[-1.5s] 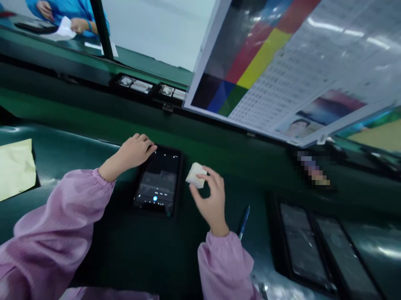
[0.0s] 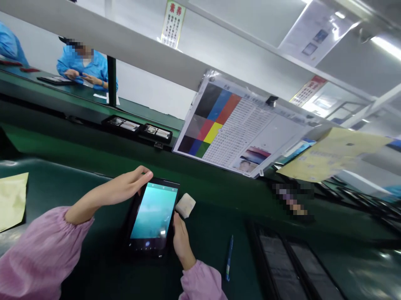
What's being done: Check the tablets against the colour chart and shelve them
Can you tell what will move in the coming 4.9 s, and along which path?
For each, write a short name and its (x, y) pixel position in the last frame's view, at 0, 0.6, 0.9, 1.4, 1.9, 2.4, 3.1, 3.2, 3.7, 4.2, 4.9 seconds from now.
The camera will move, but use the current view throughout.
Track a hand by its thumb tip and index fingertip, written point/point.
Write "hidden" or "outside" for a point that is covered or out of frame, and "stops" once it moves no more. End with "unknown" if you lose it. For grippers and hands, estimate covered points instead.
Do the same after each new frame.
black tablet: (154, 217) (201, 182) stops
left hand: (153, 173)/(152, 179) (180, 218)/(166, 177) (177, 220)/(165, 181) (176, 220)/(168, 182) (176, 219)/(168, 182) (177, 219)/(169, 182) (178, 219)/(169, 184) (178, 219)/(169, 183) (179, 221)/(167, 183) (166, 217)/(168, 177) (157, 210)/(163, 177)
right hand: (177, 213)/(166, 207) (237, 194)/(222, 182) (236, 203)/(221, 190) (238, 205)/(223, 191) (240, 207)/(223, 192) (241, 208)/(223, 191) (241, 207)/(222, 190) (242, 208)/(221, 190) (243, 208)/(224, 190) (246, 206)/(222, 191) (239, 200)/(226, 188)

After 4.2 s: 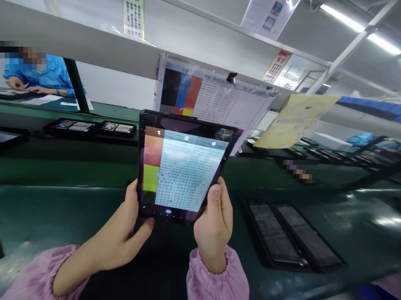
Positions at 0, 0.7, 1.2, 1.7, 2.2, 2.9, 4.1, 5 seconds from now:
black tablet: (184, 168) (184, 168) (151, 201) (158, 204) (150, 210) (159, 190) (171, 205) (178, 183)
small white pad: hidden hidden (182, 186) (179, 192) (184, 188) (168, 195) (167, 195) (185, 190)
black tablet tray: hidden hidden (138, 220) (138, 220) (138, 220) (138, 220) (138, 220) (173, 187)
left hand: (151, 209)/(146, 171) (141, 205)/(144, 173) (108, 218)/(112, 214) (116, 218)/(112, 218) (132, 179)/(132, 173) (149, 258)/(131, 215) (144, 274)/(142, 221) (165, 215)/(155, 181)
right hand: (218, 180)/(198, 172) (215, 177)/(207, 169) (178, 185)/(169, 186) (170, 200)/(180, 184) (178, 197)/(185, 182) (171, 198)/(167, 193) (170, 199)/(164, 195) (187, 188)/(191, 181)

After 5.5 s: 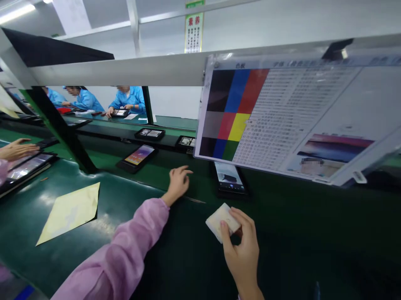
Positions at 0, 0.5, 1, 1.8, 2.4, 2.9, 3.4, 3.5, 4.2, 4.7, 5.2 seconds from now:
black tablet: (139, 155) (139, 155) (139, 155) (154, 159) (160, 161) (165, 162) (170, 163) (170, 163) (181, 164) (184, 193) (179, 247)
small white pad: (223, 222) (217, 223) (216, 223) (215, 223) (215, 224) (216, 225) (217, 224) (216, 224) (231, 227) (235, 231) (235, 231)
black tablet tray: (138, 157) (138, 157) (138, 157) (153, 162) (159, 164) (165, 165) (170, 167) (170, 167) (179, 168) (181, 202) (174, 258)
left hand: (191, 179)/(189, 172) (144, 167)/(140, 162) (145, 168)/(141, 162) (142, 165)/(138, 161) (143, 163)/(138, 159) (155, 164)/(150, 159) (154, 171)/(152, 166) (157, 173)/(154, 167) (170, 170)/(171, 170) (161, 220)/(162, 205) (141, 245)/(149, 226)
right hand: (224, 222)/(228, 213) (217, 221)/(220, 213) (216, 221)/(218, 212) (214, 221)/(217, 212) (217, 221)/(219, 213) (217, 222)/(219, 214) (219, 221)/(221, 214) (218, 221)/(220, 214) (241, 226)/(235, 214) (213, 225)/(220, 209) (185, 271)/(196, 214)

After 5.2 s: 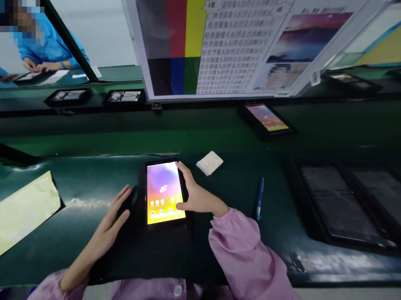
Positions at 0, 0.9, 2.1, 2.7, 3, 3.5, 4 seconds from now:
black tablet: (165, 193) (162, 190) (157, 196) stops
left hand: (128, 206)/(130, 188) (145, 173)/(147, 164) (138, 175)/(136, 165) stops
right hand: (175, 206)/(175, 162) (172, 190)/(179, 159) (161, 196)/(165, 174) stops

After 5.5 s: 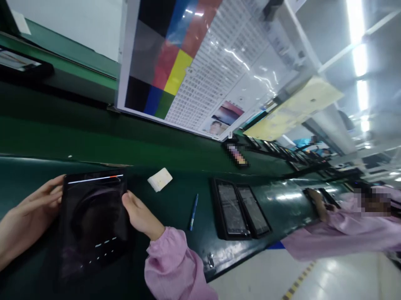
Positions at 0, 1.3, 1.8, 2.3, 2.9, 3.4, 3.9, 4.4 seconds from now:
black tablet: (94, 225) (94, 224) (93, 222) (122, 201) (172, 173) (175, 169) (176, 170) (179, 168)
right hand: (123, 191)/(113, 202) (123, 191)/(123, 207) (124, 193)/(123, 208) (152, 180)/(142, 178) (229, 182)/(204, 165) (228, 180)/(196, 176) (240, 179)/(194, 193) (239, 181)/(196, 196)

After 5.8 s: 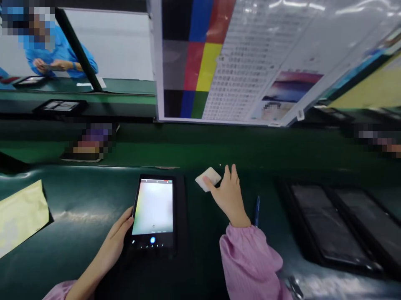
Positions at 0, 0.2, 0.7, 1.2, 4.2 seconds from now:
black tablet: (162, 201) (152, 211) (154, 212) (159, 216) (202, 150)
small white pad: (208, 178) (205, 178) (197, 174) (190, 173) hidden
right hand: (205, 174)/(224, 166) (197, 183)/(210, 171) (200, 178)/(199, 165) (194, 177)/(192, 165) unknown

